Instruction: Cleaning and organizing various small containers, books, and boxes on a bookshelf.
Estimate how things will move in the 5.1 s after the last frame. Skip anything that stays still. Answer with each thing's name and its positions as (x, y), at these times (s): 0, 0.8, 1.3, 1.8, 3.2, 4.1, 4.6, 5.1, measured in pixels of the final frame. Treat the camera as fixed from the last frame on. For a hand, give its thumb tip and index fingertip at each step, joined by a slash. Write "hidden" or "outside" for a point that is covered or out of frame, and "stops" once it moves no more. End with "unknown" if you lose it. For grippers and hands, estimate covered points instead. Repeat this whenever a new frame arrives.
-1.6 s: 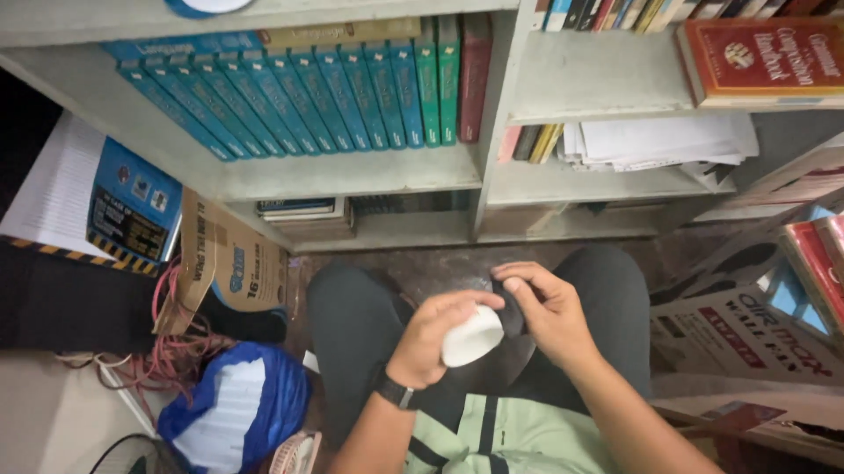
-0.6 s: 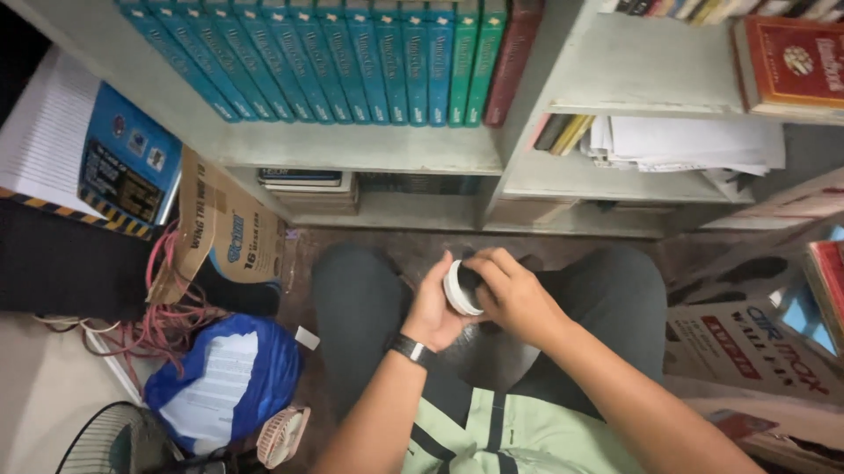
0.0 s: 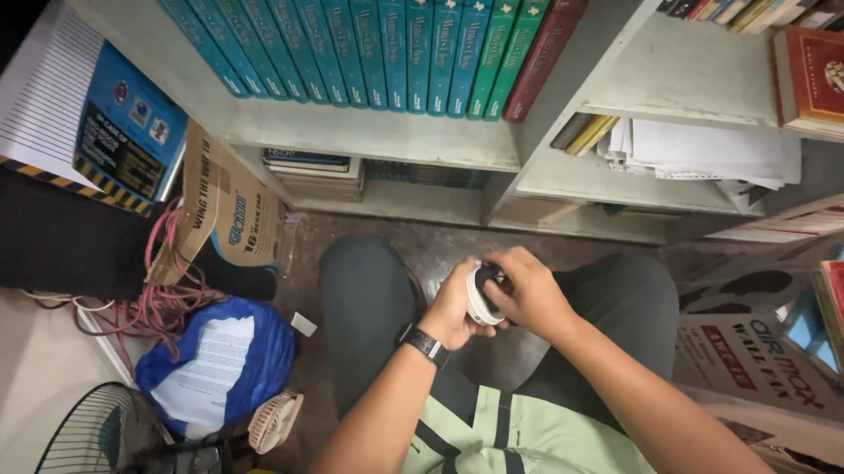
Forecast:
small white jar: (481, 296) (482, 295) (477, 288) (482, 313) (476, 309) (473, 296) (478, 306) (478, 298)
left hand: (470, 258)/(498, 280) (473, 259)/(498, 283) (462, 260)/(484, 274) (455, 254)/(504, 309) (453, 250)/(492, 264) (465, 267)/(473, 247) (458, 257)/(490, 284) (469, 265)/(475, 269)
right hand: (487, 282)/(486, 265) (490, 276)/(481, 262) (487, 273)/(483, 259) (492, 296)/(482, 286) (482, 298)/(465, 280) (478, 282)/(476, 268) (474, 291)/(478, 269) (476, 288)/(489, 258)

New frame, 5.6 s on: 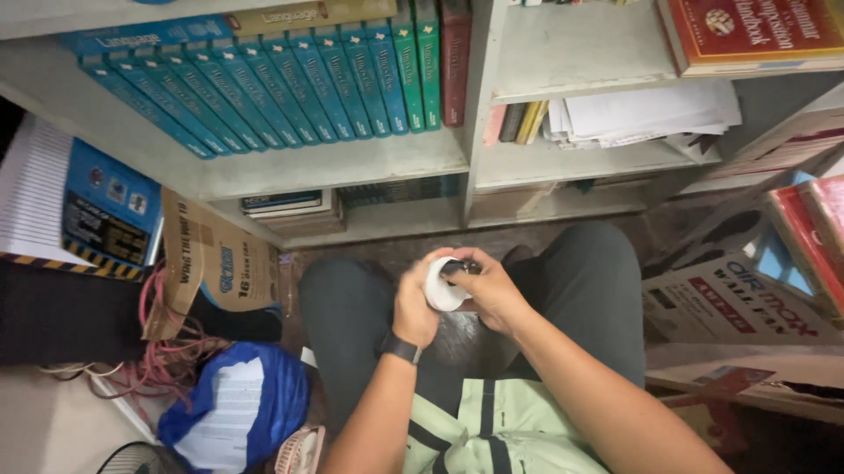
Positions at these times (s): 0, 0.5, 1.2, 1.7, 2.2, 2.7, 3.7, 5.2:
small white jar: (446, 284) (445, 288) (445, 298) (441, 293) (444, 288) (451, 297) (425, 290) (421, 281)
small black cloth: (456, 270) (440, 268) (443, 277) (447, 276) (448, 271) (455, 277) (432, 279) (425, 295)
left hand: (422, 270)/(446, 250) (424, 265)/(454, 262) (434, 266)/(453, 274) (438, 274)/(439, 255) (421, 279)/(428, 244) (433, 266)/(453, 272) (411, 271)/(430, 263) (407, 258)/(430, 255)
right hand: (443, 275)/(449, 260) (444, 274)/(449, 265) (432, 292)/(436, 268) (435, 285)/(432, 259) (440, 278)/(445, 260) (450, 282)/(444, 262) (424, 282)/(428, 278) (418, 297)/(412, 294)

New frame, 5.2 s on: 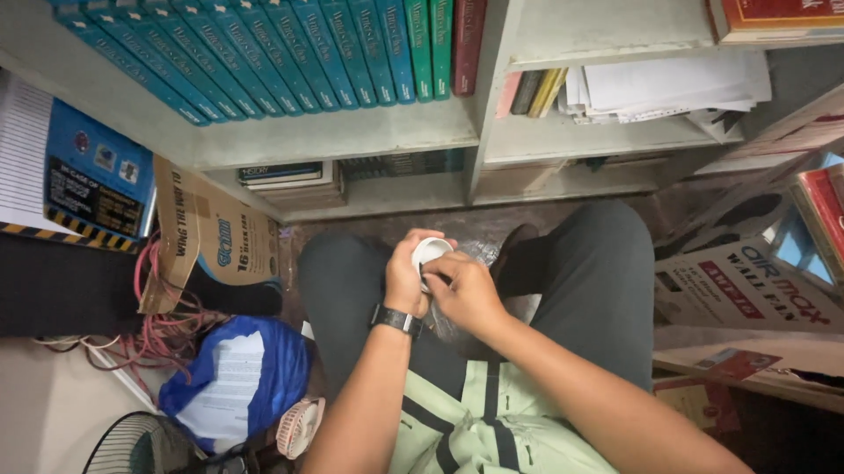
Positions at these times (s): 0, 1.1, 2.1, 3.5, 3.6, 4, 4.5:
small black cloth: (435, 276) (434, 280) (428, 253) (437, 258) (437, 257) (434, 267) (450, 277)
left hand: (416, 236)/(440, 234) (426, 247)/(441, 245) (416, 242)/(435, 239) (418, 243)/(442, 244) (417, 242)/(441, 244) (412, 246)/(429, 244) (426, 250)/(442, 239)
right hand: (427, 278)/(422, 275) (445, 295)/(448, 295) (435, 256)/(433, 254) (443, 266)/(436, 263) (443, 267)/(439, 263) (439, 277)/(443, 273) (437, 286)/(433, 288)

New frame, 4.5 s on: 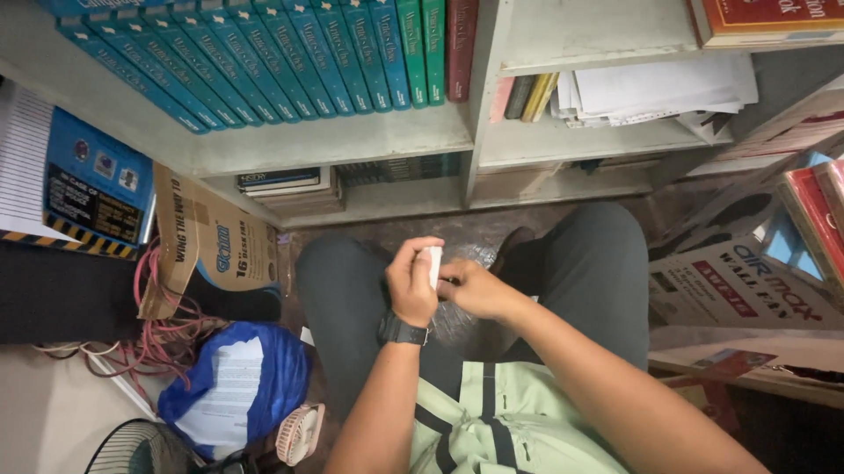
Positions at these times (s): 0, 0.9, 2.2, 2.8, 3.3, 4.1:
small white jar: (433, 267) (419, 257) (468, 242) (430, 251) (431, 267) (444, 272)
small black cloth: (446, 279) (479, 252) (226, 381) stops
left hand: (419, 251)/(435, 239) (391, 241)/(413, 228) (415, 221)/(449, 210) (399, 237)/(430, 221) (398, 242)/(436, 223) (423, 249)/(443, 235)
right hand: (432, 287)/(427, 289) (486, 252)/(467, 238) (213, 451)/(196, 438) (356, 284)/(381, 310) (496, 256)/(494, 236) (484, 266)/(473, 259)

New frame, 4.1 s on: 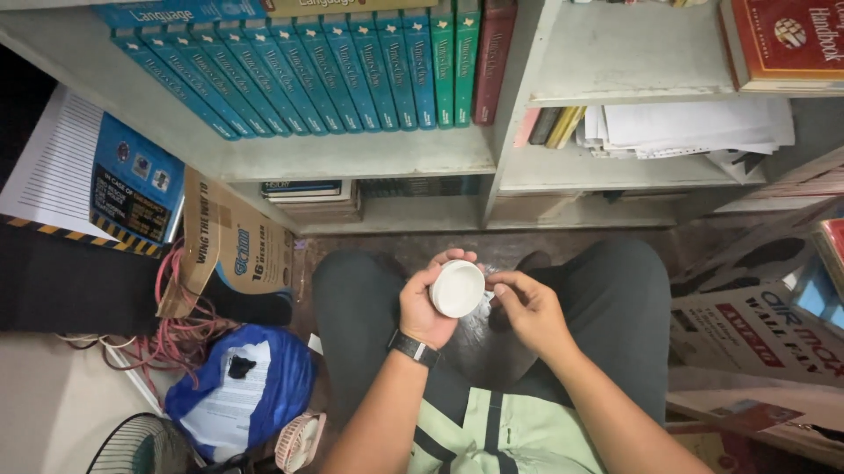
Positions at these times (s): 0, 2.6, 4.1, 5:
small white jar: (458, 288) (431, 266) (441, 278) (426, 276)
white inner lid: hidden (264, 7) (483, 261) (425, 273)
left hand: (438, 264)/(458, 251) (403, 254)/(434, 232) (411, 254)/(450, 248) (412, 254)/(433, 240)
right hand: (498, 286)/(488, 278) (253, 48)/outside (503, 269)/(484, 246) (427, 304)/(420, 259)

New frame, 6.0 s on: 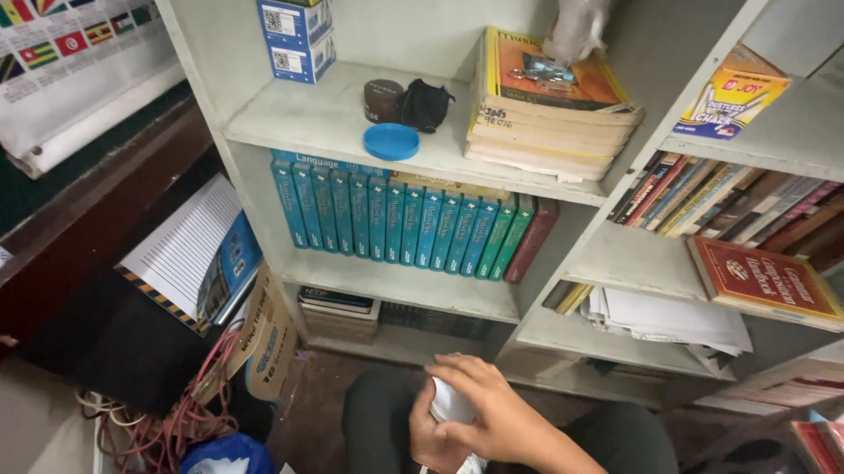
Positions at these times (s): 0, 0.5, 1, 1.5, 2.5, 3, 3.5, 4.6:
small white jar: (448, 404) (462, 413) (459, 404) (454, 398) (473, 418) (474, 425) (482, 435) (491, 432)
white inner lid: (452, 399) (468, 408) (460, 399) (456, 394) hidden hidden hidden hidden
blue screw lid: (392, 141) (392, 141) (392, 141) (392, 150) (488, 412) (492, 420) (496, 431) (500, 428)
left hand: (430, 378)/(455, 357) (444, 384)/(474, 365) (441, 385)/(467, 369) (427, 380)/(456, 361) (463, 387)/(484, 377) (458, 383)/(492, 383) (469, 392)/(505, 406) (468, 392)/(503, 395)
right hand: (438, 429)/(427, 370) (458, 438)/(447, 379) (454, 340)/(448, 307) (410, 174)/(405, 163) (487, 411)/(489, 379) (489, 453)/(479, 393) (503, 469)/(475, 416) (494, 446)/(503, 407)

